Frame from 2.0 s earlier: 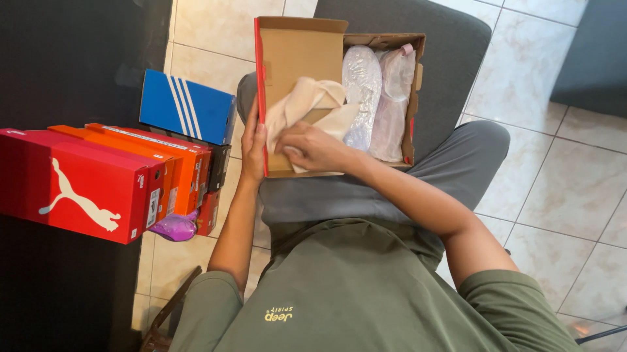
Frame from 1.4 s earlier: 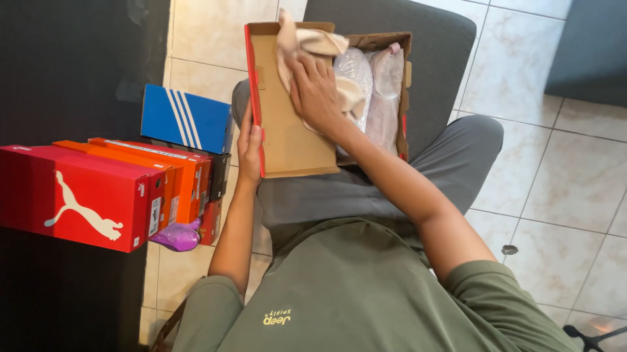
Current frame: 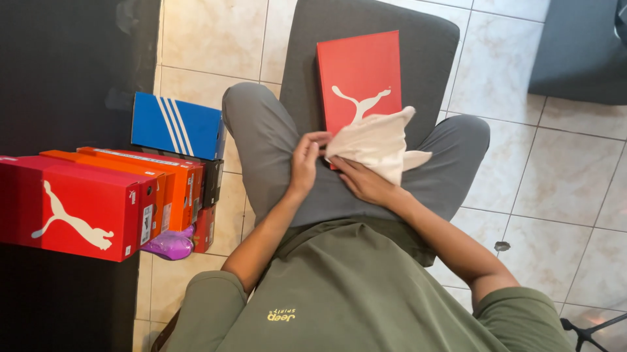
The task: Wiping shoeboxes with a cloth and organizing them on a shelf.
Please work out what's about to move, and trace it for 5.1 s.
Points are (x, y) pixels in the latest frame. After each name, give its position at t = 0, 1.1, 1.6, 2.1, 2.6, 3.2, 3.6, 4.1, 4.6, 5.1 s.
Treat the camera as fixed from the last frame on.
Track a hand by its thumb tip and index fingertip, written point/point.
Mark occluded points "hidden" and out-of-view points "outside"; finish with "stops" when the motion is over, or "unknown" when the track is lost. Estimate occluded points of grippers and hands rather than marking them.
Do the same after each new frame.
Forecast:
red Puma shoebox: (361, 96) (361, 102) (361, 107) (368, 109) (365, 107) (365, 105) (367, 103) (367, 101) (366, 107) (353, 124)
cream cloth: (375, 145) (421, 110) (405, 41) (438, 125) (444, 93) (441, 107) (441, 95) (439, 112) (449, 84) (430, 105)
left hand: (316, 143)/(328, 134) (331, 148)/(340, 129) (340, 162)/(324, 128) (325, 140)/(314, 112) (330, 141)/(327, 117) (331, 139)/(321, 114) (328, 140)/(321, 116) (332, 138)/(331, 121) (326, 137)/(296, 110) (327, 135)/(306, 106)
right hand: (343, 175)/(330, 156) (383, 110)/(388, 97) (387, 51)/(397, 45) (413, 137)/(429, 133) (411, 65)/(418, 61) (414, 116)/(431, 93) (419, 74)/(417, 75) (412, 116)/(423, 101) (411, 82)/(420, 78) (389, 117)/(390, 116)

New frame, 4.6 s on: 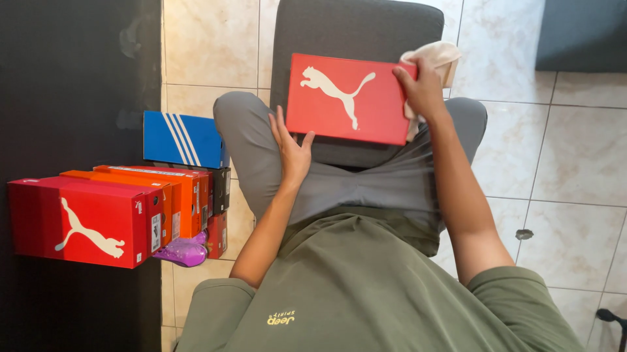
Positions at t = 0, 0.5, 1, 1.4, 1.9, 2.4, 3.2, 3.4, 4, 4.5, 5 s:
red Puma shoebox: (351, 99) (339, 118) stops
cream cloth: (433, 66) (415, 90) (344, 34) (380, 83) (348, 38) (344, 114) (374, 133) (360, 102) (352, 117) (374, 87) (405, 133)
left hand: (313, 133)/(281, 109) (315, 131)/(290, 104) (316, 131)/(294, 105) (319, 131)/(299, 105) (322, 138)/(299, 106) (304, 128)/(275, 108) (292, 126)/(279, 110) (289, 124)/(277, 109) (290, 125)/(278, 110) (289, 126)/(278, 109) (283, 112)/(274, 97)
right hand: (394, 69)/(404, 64) (375, 107)/(377, 106) (334, 51)/(325, 56) (383, 107)/(393, 116) (316, 65)/(319, 45) (317, 152)/(321, 152) (333, 166)/(333, 152) (325, 135)/(329, 126) (322, 145)/(321, 138) (355, 109)/(360, 79) (387, 154)/(411, 123)

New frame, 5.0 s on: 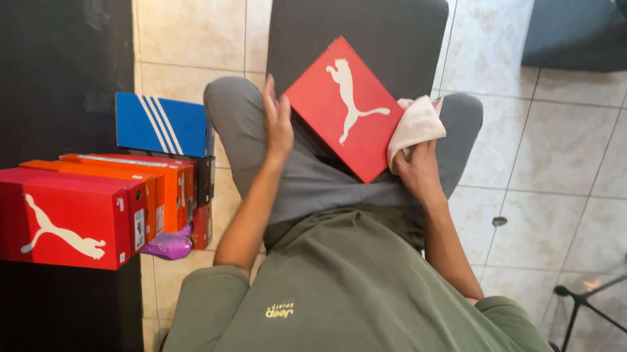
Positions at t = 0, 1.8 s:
red Puma shoebox: (348, 109) (254, 105)
cream cloth: (415, 127) (348, 58)
left hand: (285, 98)/(274, 80) (248, 157)/(213, 131)
right hand: (396, 148)/(422, 116) (309, 66)/(333, 67)

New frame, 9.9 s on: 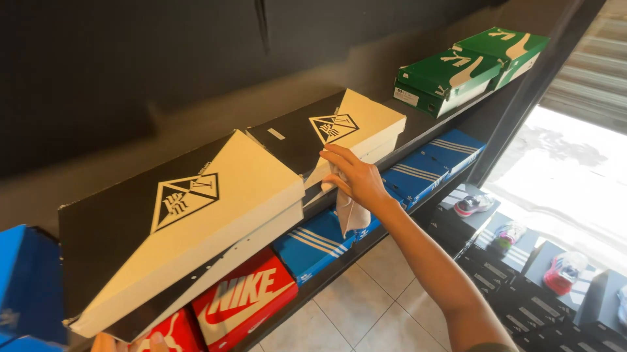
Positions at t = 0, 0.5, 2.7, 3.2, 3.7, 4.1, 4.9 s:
cream cloth: (348, 207) (413, 177) (474, 151) (493, 114) (489, 126) (502, 125) (470, 152)
large black and cream shoebox: (186, 225) (273, 183) hidden hidden (215, 211) (226, 206) (246, 192)
small black and cream shoebox: (333, 135) (399, 106) (391, 121) (391, 121) (391, 121) (391, 121) (400, 116)
green Puma shoebox: (447, 81) (447, 81) (447, 81) (464, 77) (494, 65) (543, 56) (543, 56)
left hand: (171, 316)/(145, 322) (258, 257)/(245, 261) unknown
right hand: (323, 180)/(320, 157) (393, 140)/(393, 120) (482, 98)/(488, 75) (476, 95)/(473, 83) (471, 95)/(469, 81) (474, 108)/(470, 92) (430, 128)/(425, 113)

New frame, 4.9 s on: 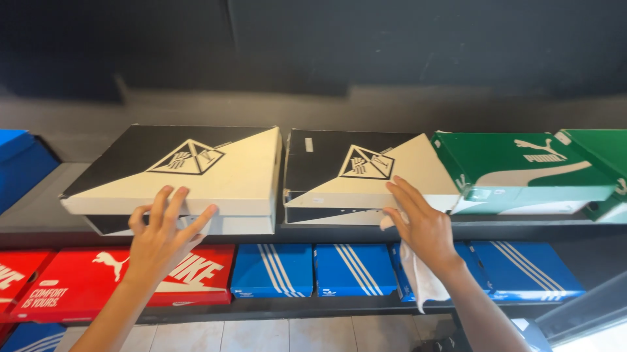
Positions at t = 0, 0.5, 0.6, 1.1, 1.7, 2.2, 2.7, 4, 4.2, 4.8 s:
cream cloth: (419, 269) (395, 269) (400, 269) (305, 254) outside outside outside outside outside outside
large black and cream shoebox: (181, 176) (193, 175) (204, 175) (255, 166) stops
small black and cream shoebox: (367, 176) (369, 175) (368, 174) (329, 155) (329, 155) (329, 155) (329, 155) hidden hidden hidden
blue Adidas shoebox: (20, 166) (20, 166) (20, 166) (20, 166) (20, 166) outside outside (55, 168) stops
left hand: (199, 226)/(213, 207) (200, 234)/(211, 209) (193, 239)/(199, 215) outside outside outside outside outside outside outside
right hand: (386, 208)/(386, 187) (387, 205)/(389, 183) (390, 205)/(394, 179) (305, 218)/(305, 208) outside outside outside outside outside outside

